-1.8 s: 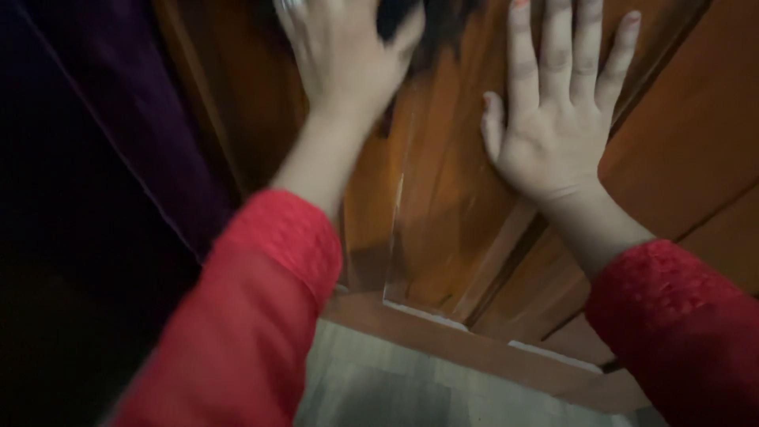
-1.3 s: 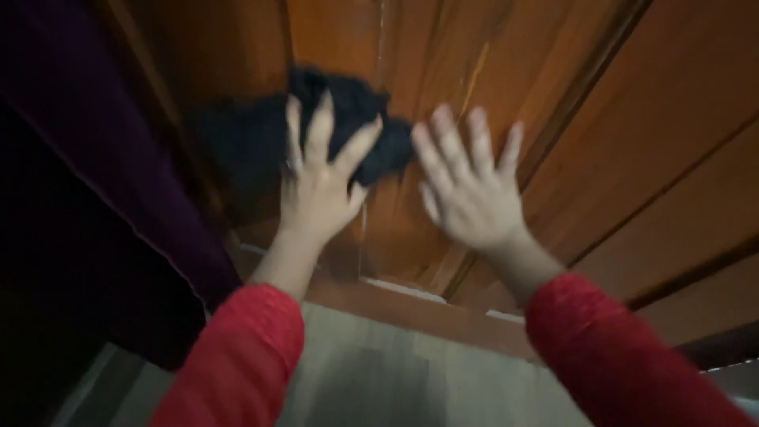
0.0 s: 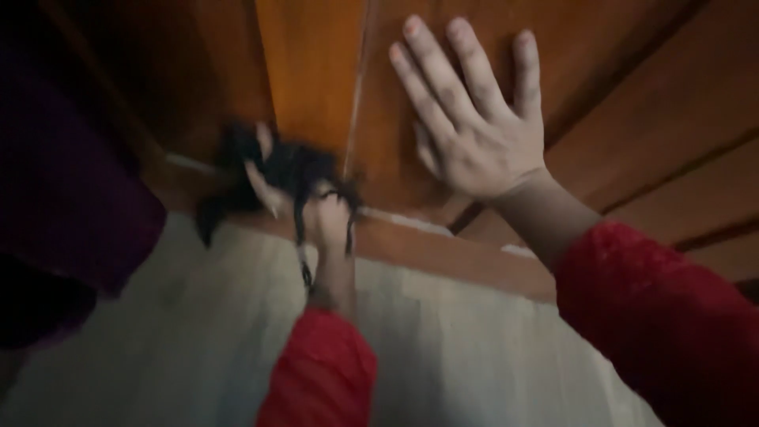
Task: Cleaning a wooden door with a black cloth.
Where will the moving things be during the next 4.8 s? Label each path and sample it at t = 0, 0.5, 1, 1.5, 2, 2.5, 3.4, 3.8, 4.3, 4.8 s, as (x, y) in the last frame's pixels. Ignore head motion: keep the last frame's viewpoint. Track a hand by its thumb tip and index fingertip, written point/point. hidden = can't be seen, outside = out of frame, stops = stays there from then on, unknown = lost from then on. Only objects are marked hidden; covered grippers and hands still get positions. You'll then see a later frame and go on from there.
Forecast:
black cloth: (279, 176) (292, 95) outside outside outside hidden outside hidden hidden hidden
left hand: (317, 164)/(263, 148) (341, 125)/(297, 94) (421, 76)/outside (402, 20)/outside outside unknown
right hand: (445, 115)/(411, 57) (439, 109)/(411, 40) (459, 109)/(466, 26) (510, 76)/outside unknown

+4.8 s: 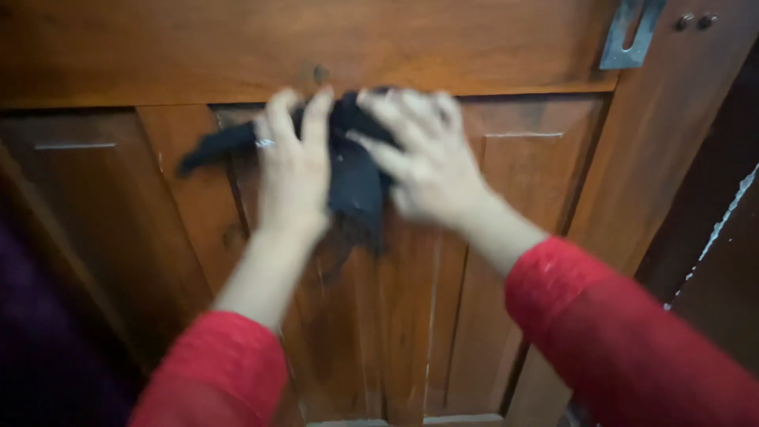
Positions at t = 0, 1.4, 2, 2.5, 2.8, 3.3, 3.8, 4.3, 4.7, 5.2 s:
black cloth: (346, 154) (461, 157) (406, 178) (418, 229) (394, 281) (392, 286) (391, 290) (390, 295) (423, 346) (409, 385)
left hand: (340, 170)/(325, 95) (361, 182)/(344, 136) (368, 254)/(347, 193) (361, 281)/(344, 230) (359, 283)/(345, 240) (353, 257)/(336, 218) (358, 323)/(340, 275) (349, 296)/(337, 250) (359, 367)/(346, 316) (369, 360)/(354, 318)
right hand: (382, 165)/(362, 138) (460, 149)/(457, 118) (415, 183)/(460, 127) (429, 221)/(450, 196) (422, 263)/(435, 233) unknown

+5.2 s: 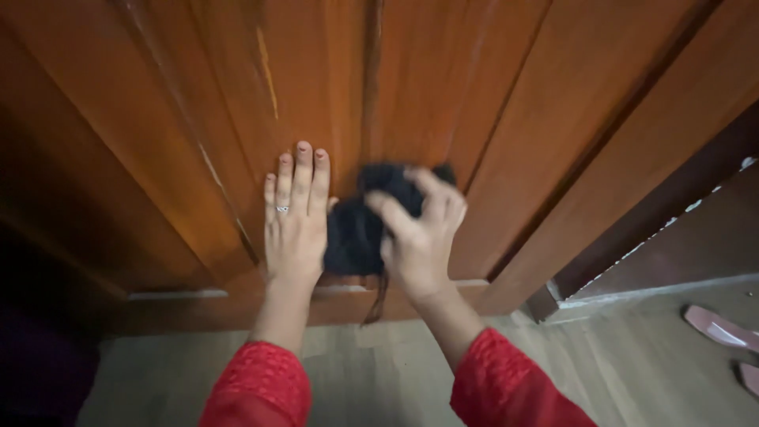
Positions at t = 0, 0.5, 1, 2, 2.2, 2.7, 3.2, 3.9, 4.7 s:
black cloth: (374, 219) (372, 246) (426, 304) (462, 282) (461, 278) (471, 281) (469, 282) (420, 284) (456, 278)
left hand: (335, 199)/(318, 154) (329, 200)/(313, 154) (357, 274)/(333, 242) (364, 279)/(351, 283) (363, 278)/(349, 283) (355, 285)/(355, 286) (352, 283)/(350, 287) (355, 283)/(356, 282) (363, 276)/(361, 282)
right hand: (395, 221)/(372, 196) (386, 247)/(369, 233) (443, 310)/(437, 298) (450, 276)/(453, 270) (456, 272)/(451, 268) (461, 274)/(459, 269) (475, 275)/(476, 271) (455, 276)/(462, 269) (467, 270)/(461, 264)

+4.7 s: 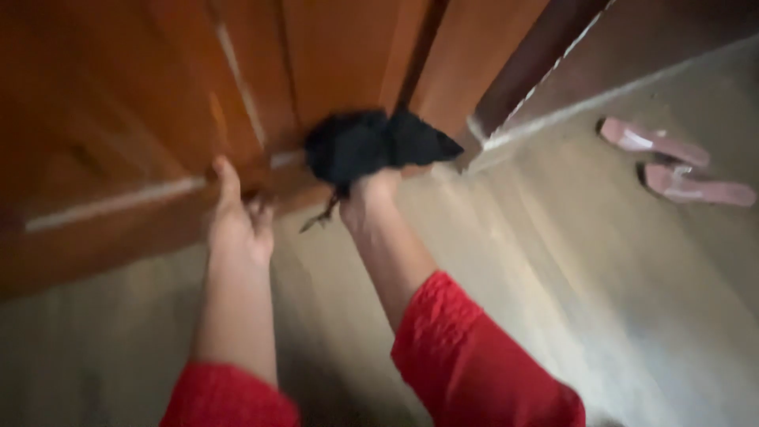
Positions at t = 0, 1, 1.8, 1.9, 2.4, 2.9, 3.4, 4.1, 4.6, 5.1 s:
black cloth: (374, 145) (281, 143) (162, 196) (182, 187) (210, 187) (228, 179) (225, 169) (186, 182) (137, 205) (10, 265)
left hand: (222, 166)/(232, 178) (207, 144)/(229, 143) (93, 190)/(131, 174) (130, 182)/(151, 172) (177, 185)/(163, 188) (193, 174)/(169, 172) (185, 170)/(177, 165) (169, 187)/(158, 189) (79, 212)/(89, 208) (0, 270)/(25, 258)
right hand: (388, 129)/(379, 123) (295, 132)/(286, 129) (274, 141)/(267, 137) (279, 134)/(273, 132) (279, 102)/(262, 118) (286, 98)/(267, 119) (288, 108)/(282, 124) (294, 117)/(285, 134) (298, 122)/(288, 145) (291, 124)/(295, 141)

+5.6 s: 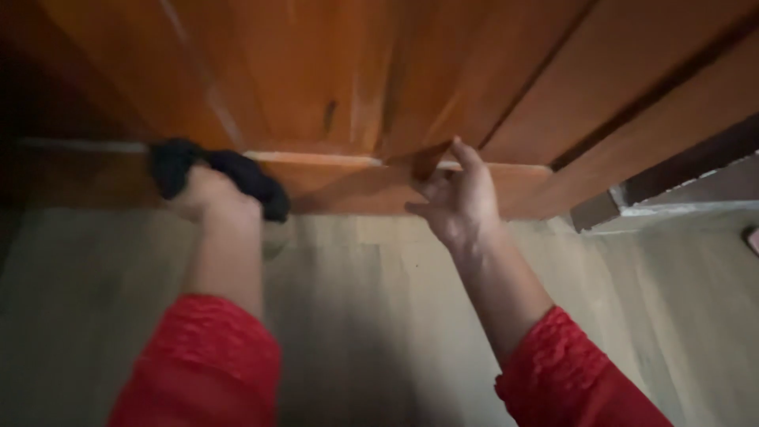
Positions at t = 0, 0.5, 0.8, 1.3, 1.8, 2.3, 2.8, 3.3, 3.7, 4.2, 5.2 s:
black cloth: (219, 174) (404, 167) (424, 166) (436, 189) (524, 176) (551, 192) (596, 199) (627, 220) (747, 128) hidden hidden
left hand: (187, 147)/(200, 144) (358, 167)/(379, 187) (372, 141)/(388, 161) (327, 134)/(330, 135) (353, 144)/(327, 152) (389, 155)/(374, 150) (392, 161)/(375, 157) (401, 181)/(391, 175) (381, 149)/(279, 178) unknown
right hand: (461, 133)/(434, 155) (395, 167)/(397, 161) (421, 173)/(415, 167) (443, 189)/(434, 178) (523, 175)/(509, 158) (544, 193)/(535, 188) (577, 196)/(567, 188) (605, 220)/(600, 202) (697, 141)/(749, 111) unknown

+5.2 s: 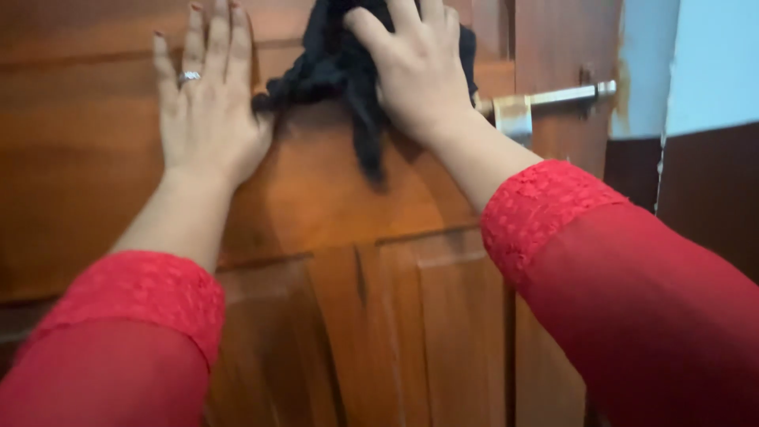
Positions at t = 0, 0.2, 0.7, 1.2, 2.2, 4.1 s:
black cloth: (356, 65) (375, 90) outside outside outside hidden
left hand: (285, 105)/(237, 13) (289, 80)/outside (307, 25)/outside outside (250, 21)/outside (211, 50)/outside
right hand: (379, 52)/(356, 32) (384, 79)/(370, 55) outside outside outside unknown

